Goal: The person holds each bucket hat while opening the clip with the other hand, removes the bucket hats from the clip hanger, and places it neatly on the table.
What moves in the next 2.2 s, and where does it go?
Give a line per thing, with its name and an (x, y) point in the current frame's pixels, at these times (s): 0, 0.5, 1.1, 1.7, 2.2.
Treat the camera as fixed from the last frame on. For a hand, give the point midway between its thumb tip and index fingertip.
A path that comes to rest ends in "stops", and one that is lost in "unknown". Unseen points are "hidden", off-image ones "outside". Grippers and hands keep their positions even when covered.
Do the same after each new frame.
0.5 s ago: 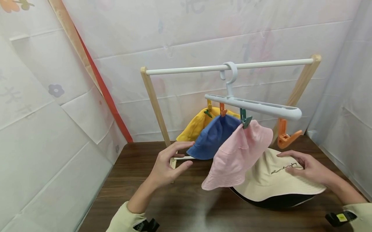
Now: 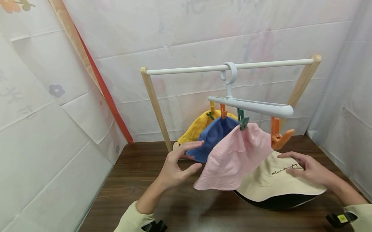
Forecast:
left hand: (196, 156) (205, 159) (208, 164) stops

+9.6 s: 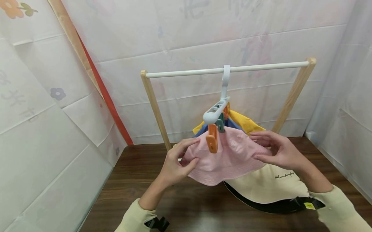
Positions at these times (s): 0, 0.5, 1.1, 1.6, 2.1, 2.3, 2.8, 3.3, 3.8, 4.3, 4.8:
pink bucket hat: (224, 156) (223, 155) (223, 156) (221, 154) (220, 153) (219, 153) (217, 152) (215, 151) stops
pale blue clip hanger: (219, 108) (219, 109) (218, 109) (217, 109) (217, 109) (216, 108) (214, 107) stops
left hand: (194, 151) (193, 151) (193, 151) (193, 150) (191, 148) (191, 148) (190, 146) (189, 146) (191, 143) (191, 140) (193, 137)
right hand: (250, 148) (245, 145) (237, 147) (236, 146) (236, 147) (234, 147) (231, 147) (227, 147) (225, 148) stops

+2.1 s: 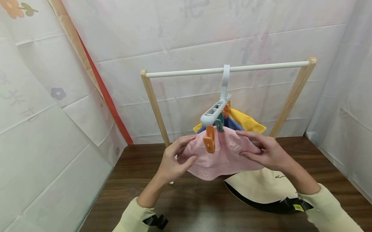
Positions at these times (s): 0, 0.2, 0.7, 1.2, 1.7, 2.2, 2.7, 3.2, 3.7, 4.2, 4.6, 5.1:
pink bucket hat: (220, 153) (219, 153) (217, 152) (215, 151) stops
pale blue clip hanger: (217, 109) (216, 108) (214, 107) (213, 106) stops
left hand: (191, 148) (191, 148) (190, 146) (189, 146) (191, 142) (191, 140) (193, 137) (195, 133) (197, 132) (197, 128) (197, 123) (197, 120)
right hand: (236, 146) (234, 147) (231, 147) (227, 147) (225, 148) (223, 147) stops

